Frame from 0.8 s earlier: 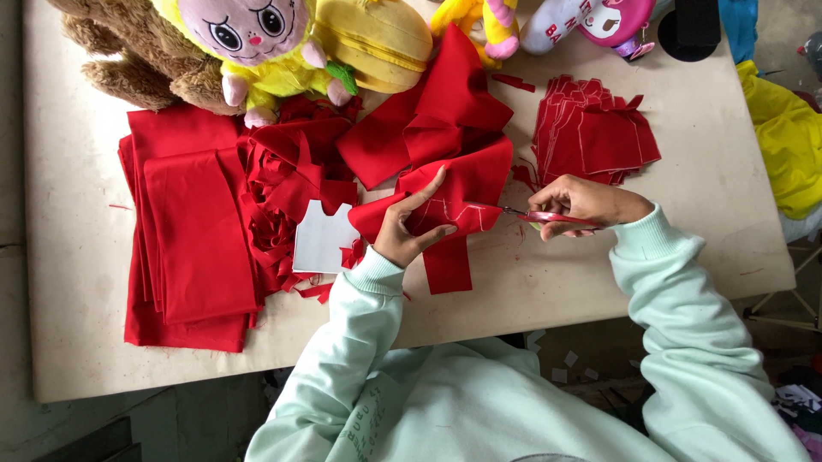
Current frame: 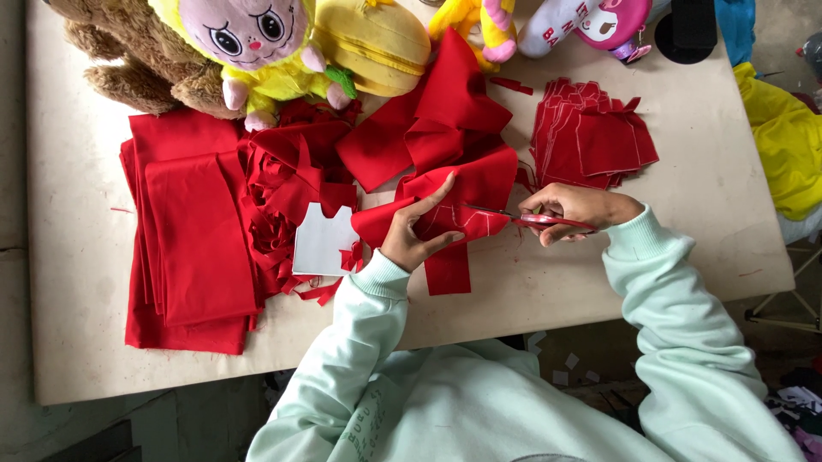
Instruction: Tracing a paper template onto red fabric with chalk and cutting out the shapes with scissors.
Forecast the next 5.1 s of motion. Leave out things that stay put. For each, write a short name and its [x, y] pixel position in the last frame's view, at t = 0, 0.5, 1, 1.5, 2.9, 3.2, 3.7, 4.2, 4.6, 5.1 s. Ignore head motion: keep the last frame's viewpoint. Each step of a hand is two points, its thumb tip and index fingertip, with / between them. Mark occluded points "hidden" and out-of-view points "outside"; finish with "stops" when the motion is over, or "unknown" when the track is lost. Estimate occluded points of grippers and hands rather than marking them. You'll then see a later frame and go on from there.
left hand: [463, 235]/[453, 173] [459, 234]/[449, 172] [459, 235]/[449, 172] [462, 237]/[454, 176] [467, 240]/[459, 178] [466, 239]/[458, 176] [467, 240]/[459, 176] stops
right hand: [540, 244]/[539, 233] [532, 238]/[541, 233] [529, 241]/[543, 234] [527, 242]/[540, 234] [523, 244]/[539, 235] stops

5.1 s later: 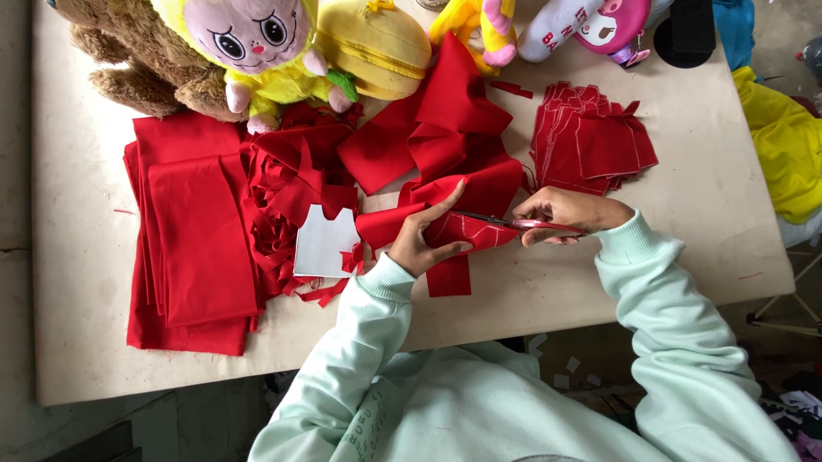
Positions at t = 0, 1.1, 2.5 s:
left hand: [471, 246]/[464, 180] [458, 234]/[446, 179] [463, 238]/[451, 179]
right hand: [518, 246]/[534, 238] [535, 258]/[542, 242] [518, 251]/[535, 240]

